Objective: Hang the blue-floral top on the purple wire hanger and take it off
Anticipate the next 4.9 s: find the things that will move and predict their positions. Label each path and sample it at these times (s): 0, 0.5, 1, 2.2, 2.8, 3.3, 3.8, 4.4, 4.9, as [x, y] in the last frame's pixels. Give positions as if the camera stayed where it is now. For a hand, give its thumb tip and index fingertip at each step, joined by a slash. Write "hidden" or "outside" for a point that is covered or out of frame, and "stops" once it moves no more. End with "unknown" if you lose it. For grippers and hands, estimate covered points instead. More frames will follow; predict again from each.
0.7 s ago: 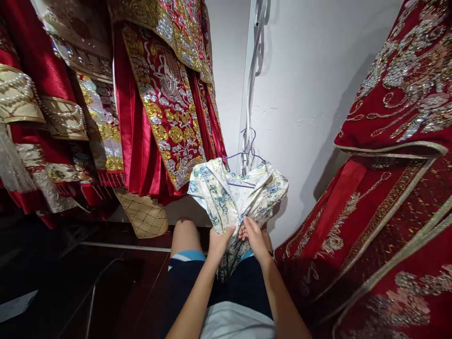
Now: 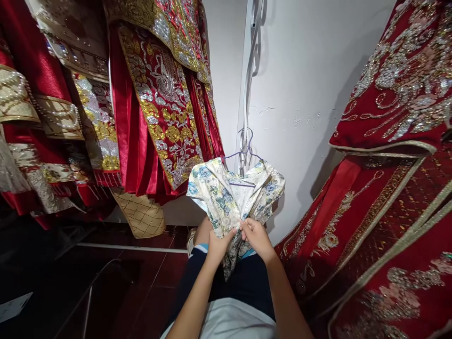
blue-floral top: [233, 207] [234, 203] [236, 204] [239, 200] [244, 225] [243, 243] [267, 243] [233, 227] [222, 221]
left hand: [236, 229]/[231, 223] [233, 230]/[235, 223] [239, 233]/[241, 237] [190, 177]/[194, 176] [228, 205]/[228, 210] [252, 204]/[259, 207] [228, 237]/[218, 231] [203, 198]/[194, 207] [200, 203]/[190, 209]
right hand: [239, 220]/[242, 233] [235, 226]/[233, 235] [249, 164]/[248, 171] [238, 208]/[237, 216] [236, 236]/[239, 240] [254, 216]/[245, 222] unknown

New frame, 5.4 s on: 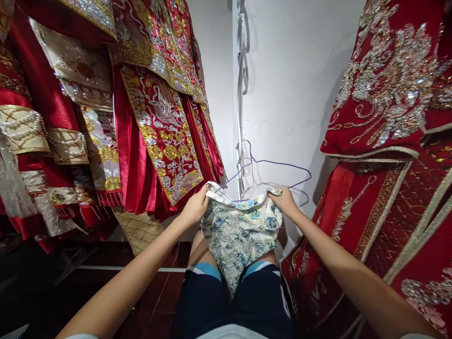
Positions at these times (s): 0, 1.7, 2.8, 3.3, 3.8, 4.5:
blue-floral top: [239, 231] [243, 218] hidden [226, 222] [231, 222] [231, 221]
purple wire hanger: [258, 177] [242, 174] hidden hidden [235, 179] [235, 179]
left hand: [211, 196]/[213, 192] [203, 192]/[200, 182] unknown
right hand: [268, 193]/[276, 199] [303, 183]/[289, 183] [267, 289]/[253, 225] [261, 247]/[249, 237] [240, 240]/[245, 255] [246, 240]/[249, 254]

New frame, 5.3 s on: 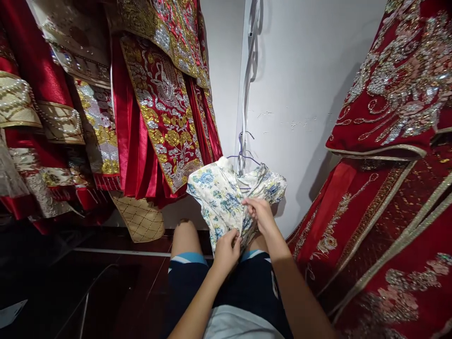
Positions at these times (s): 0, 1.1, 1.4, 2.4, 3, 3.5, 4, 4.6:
blue-floral top: [232, 205] [238, 215] [238, 215] [232, 215] [244, 248] [245, 256] [243, 248] [220, 225]
left hand: [239, 238]/[238, 243] [239, 177]/[242, 178] [240, 179]/[237, 182] [192, 201]/[192, 204] [255, 232]/[255, 233] [241, 220]/[249, 212] [210, 244]/[204, 240] [192, 206]/[189, 211]
right hand: [244, 198]/[242, 204] [245, 177]/[242, 183] [243, 178]/[243, 185] [239, 217]/[239, 225] unknown

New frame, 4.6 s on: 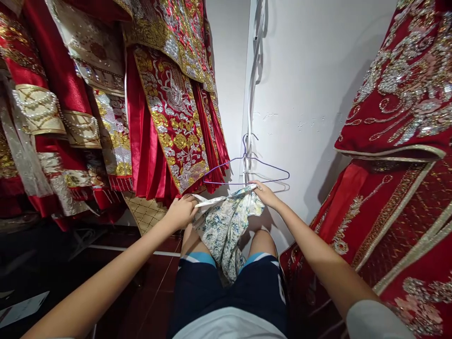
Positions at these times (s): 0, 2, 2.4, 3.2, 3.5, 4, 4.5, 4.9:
blue-floral top: [226, 226] [244, 213] [245, 207] [190, 249] [228, 221] [236, 210] [242, 211] [242, 209]
purple wire hanger: [246, 170] [249, 165] [248, 160] [203, 204] [237, 178] [244, 163] [252, 168] [252, 168]
left hand: [198, 206]/[196, 212] [220, 167]/[222, 161] [225, 160]/[223, 162] [228, 153]/[243, 181] [223, 168]/[236, 173] [220, 211]/[214, 206] [239, 233]/[233, 226] [247, 235]/[241, 226]
right hand: [253, 188]/[248, 183] [279, 168]/[268, 175] [294, 159]/[294, 162] [257, 196]/[252, 204] [302, 188]/[297, 193] [289, 174]/[287, 181] [284, 213]/[281, 215] [250, 221]/[256, 239]

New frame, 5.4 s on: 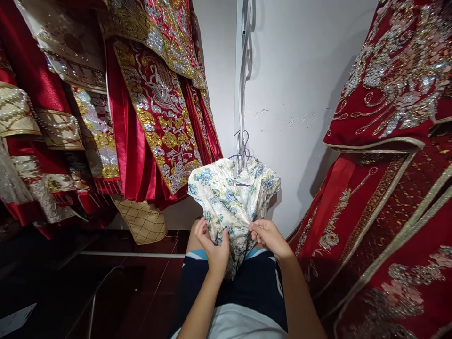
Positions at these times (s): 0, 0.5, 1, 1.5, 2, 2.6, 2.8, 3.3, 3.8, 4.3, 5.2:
blue-floral top: [233, 207] [235, 204] [239, 212] [238, 211] [241, 202] [252, 239] [249, 247] [253, 249] [227, 224] [227, 223] [226, 218]
left hand: [228, 229]/[212, 220] [246, 231]/[246, 232] [240, 182]/[243, 174] [229, 161]/[231, 166] unknown
right hand: [247, 222]/[249, 232] [246, 180]/[246, 184] [252, 172]/[250, 175] [240, 182]/[240, 186] [249, 206]/[247, 212] [259, 210]/[257, 220] [263, 203]/[246, 215] [260, 223]/[261, 220] [256, 187]/[247, 181] [257, 190]/[250, 188] [260, 193]/[258, 197]

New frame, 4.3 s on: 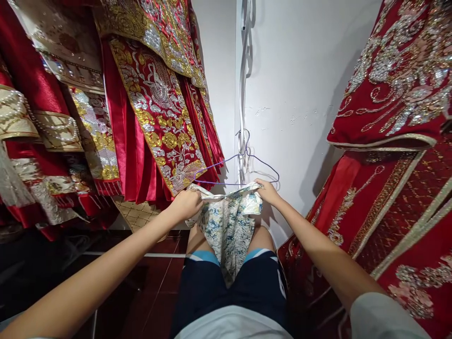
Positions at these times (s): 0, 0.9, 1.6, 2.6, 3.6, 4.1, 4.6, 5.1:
blue-floral top: [228, 224] [227, 219] [239, 214] [243, 207] [236, 204] [231, 202] [227, 208] [228, 206]
purple wire hanger: [239, 170] [246, 169] [245, 168] [247, 164] hidden hidden [239, 167] [239, 167]
left hand: [204, 201]/[199, 203] [204, 174]/[202, 176] [221, 161]/[219, 167] [202, 174]/[201, 176] unknown
right hand: [258, 190]/[251, 188] [261, 193]/[259, 197] [280, 188]/[282, 172] [302, 171]/[284, 176] [252, 240]/[254, 195] [253, 230]/[245, 215] [245, 219]/[247, 223] [240, 218]/[241, 227]

